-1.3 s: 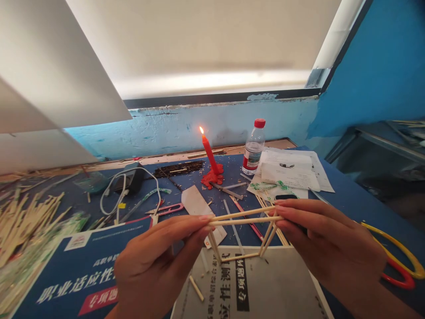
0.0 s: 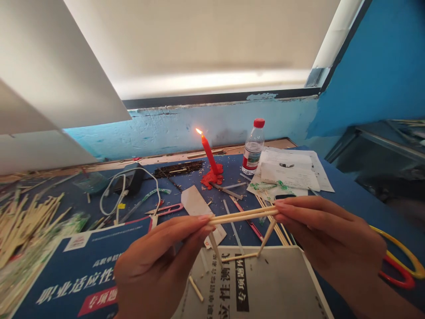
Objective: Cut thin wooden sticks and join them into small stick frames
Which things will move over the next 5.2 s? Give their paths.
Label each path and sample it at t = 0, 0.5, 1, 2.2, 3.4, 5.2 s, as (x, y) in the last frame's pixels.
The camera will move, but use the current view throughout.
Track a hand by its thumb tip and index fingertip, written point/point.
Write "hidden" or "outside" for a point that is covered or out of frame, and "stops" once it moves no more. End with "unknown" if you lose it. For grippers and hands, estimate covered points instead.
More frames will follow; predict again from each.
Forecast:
rectangular wooden stick frame: (241, 235) (242, 235) (243, 235) (240, 240) (238, 248) hidden
short wooden stick: (243, 218) (244, 221) (246, 220) (228, 188) (214, 186) (214, 187)
long wooden stick: (215, 245) (216, 246) (215, 246) (215, 250) (209, 244) (207, 249)
left hand: (200, 227)/(210, 223) (199, 231)/(212, 225) (197, 234)/(211, 229) (210, 199)/(209, 200) (200, 194)/(198, 195) (199, 196)/(199, 197)
right hand: (282, 221)/(280, 211) (282, 222)/(280, 212) (281, 222)/(282, 206) (248, 183)/(247, 183) (255, 213)/(251, 207) unknown

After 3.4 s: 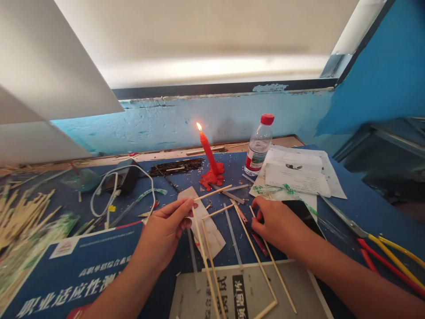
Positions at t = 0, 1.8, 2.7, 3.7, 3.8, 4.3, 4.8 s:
rectangular wooden stick frame: (238, 261) hidden (298, 178) stops
short wooden stick: (213, 192) (213, 193) (219, 198) (240, 213) (241, 214) stops
long wooden stick: (205, 261) (203, 267) (209, 273) (217, 268) (216, 269) (221, 269) (222, 272)
long wooden stick: (274, 261) hidden (206, 290) stops
left hand: (197, 202)/(195, 201) (196, 204)/(196, 204) (201, 207)/(202, 208) (224, 232)/(218, 222) (224, 232)/(218, 222) (224, 230)/(217, 222) (223, 230)/(217, 226)

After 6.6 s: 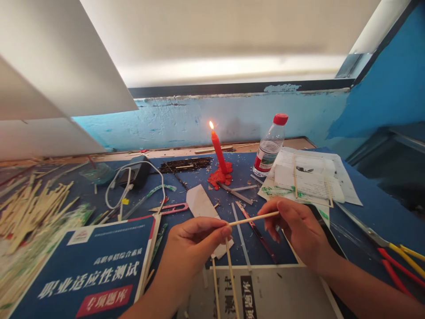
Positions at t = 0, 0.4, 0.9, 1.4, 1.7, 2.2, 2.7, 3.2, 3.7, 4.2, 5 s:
short wooden stick: (254, 218) (254, 221) (254, 223) (260, 210) (259, 215) (254, 215) (254, 215) (252, 216) (255, 217) stops
long wooden stick: (232, 274) (233, 275) (235, 274) (239, 271) (238, 272) (238, 283) (232, 283) (229, 279) (234, 280) stops
left hand: (234, 227)/(228, 228) (237, 235)/(230, 226) (236, 230)/(230, 226) (240, 235)/(231, 228) (239, 232)/(232, 231) (234, 226)/(228, 223) (232, 223)/(229, 219) (231, 223)/(230, 219) (234, 228)/(232, 220) stops
right hand: (274, 204)/(261, 219) (258, 221)/(256, 224) (256, 219)/(256, 226) (266, 202)/(265, 205) (262, 208)/(264, 212) (258, 213)/(262, 217) (257, 213)/(261, 218) (257, 216)/(260, 220) (258, 216)/(260, 219) (257, 219)/(258, 220) (257, 220)/(261, 219)

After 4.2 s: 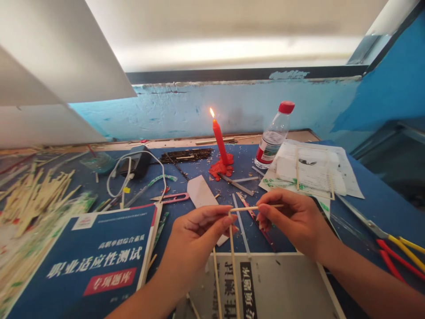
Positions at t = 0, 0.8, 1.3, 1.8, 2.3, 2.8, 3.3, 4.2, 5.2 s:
short wooden stick: (257, 207) (258, 207) (259, 211) (261, 212) (242, 234) (236, 246) (236, 247) (238, 237) (239, 238)
long wooden stick: (234, 265) (234, 264) (234, 265) (234, 264) (216, 264) stops
left hand: (237, 219)/(234, 212) (237, 217)/(233, 213) (237, 218)/(234, 213) (237, 219)/(234, 215) (218, 203)/(216, 199) (211, 204)/(210, 195) (209, 207)/(213, 199) stops
right hand: (259, 209)/(259, 210) (258, 209)/(262, 209) (256, 215)/(251, 212) (254, 212)/(249, 213) (236, 238)/(228, 235) (229, 249)/(222, 245) (226, 246)/(218, 248) (228, 243)/(219, 244) (228, 243)/(219, 245)

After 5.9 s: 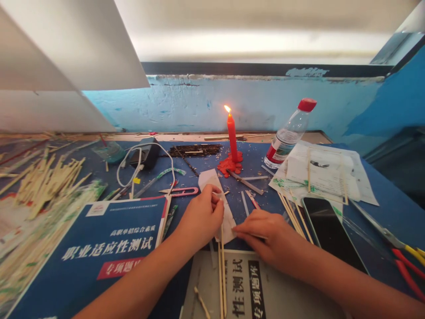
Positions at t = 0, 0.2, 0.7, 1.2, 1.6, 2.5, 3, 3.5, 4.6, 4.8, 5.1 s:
short wooden stick: (251, 233) (251, 229) (274, 203) (283, 208) (288, 213) stops
long wooden stick: (224, 260) (224, 260) (232, 252) (251, 259) (253, 261) (253, 259) (255, 259) (254, 259) (249, 257) stops
left hand: (221, 202)/(224, 196) (222, 202)/(224, 196) (230, 195)/(227, 190) (255, 219)/(256, 210) (257, 220)/(260, 213) (256, 217)/(256, 212) (254, 218)/(253, 212) (255, 216)/(250, 210) (252, 217)/(252, 208) stops
right hand: (240, 239)/(229, 240) (240, 239)/(230, 240) (264, 204)/(255, 201) (274, 209)/(265, 206) (275, 214)/(267, 213) (276, 219)/(268, 205) (279, 209)/(266, 204) (280, 212)/(267, 206) stops

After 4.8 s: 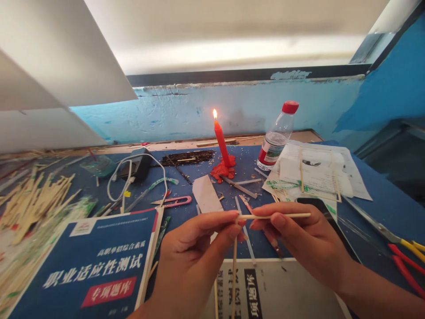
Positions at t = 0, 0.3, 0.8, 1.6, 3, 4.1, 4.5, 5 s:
short wooden stick: (274, 216) (274, 216) (275, 218) (248, 229) (235, 244) (253, 219) (254, 211) (261, 216)
long wooden stick: (234, 270) (235, 270) (234, 272) (209, 261) (203, 264) (200, 265) (228, 257) (235, 262)
left hand: (238, 226)/(237, 217) (238, 226)/(238, 220) (238, 225)/(239, 221) (215, 200)/(213, 197) (223, 206)/(219, 203) (223, 202)/(216, 200) (234, 208)/(224, 207) (243, 221)/(239, 213)
right hand: (270, 218)/(255, 214) (268, 220)/(254, 214) (268, 220)/(255, 215) (241, 231)/(235, 230) (237, 243)/(231, 250) (246, 221)/(240, 223) (258, 212)/(251, 211) (265, 222)/(256, 214)

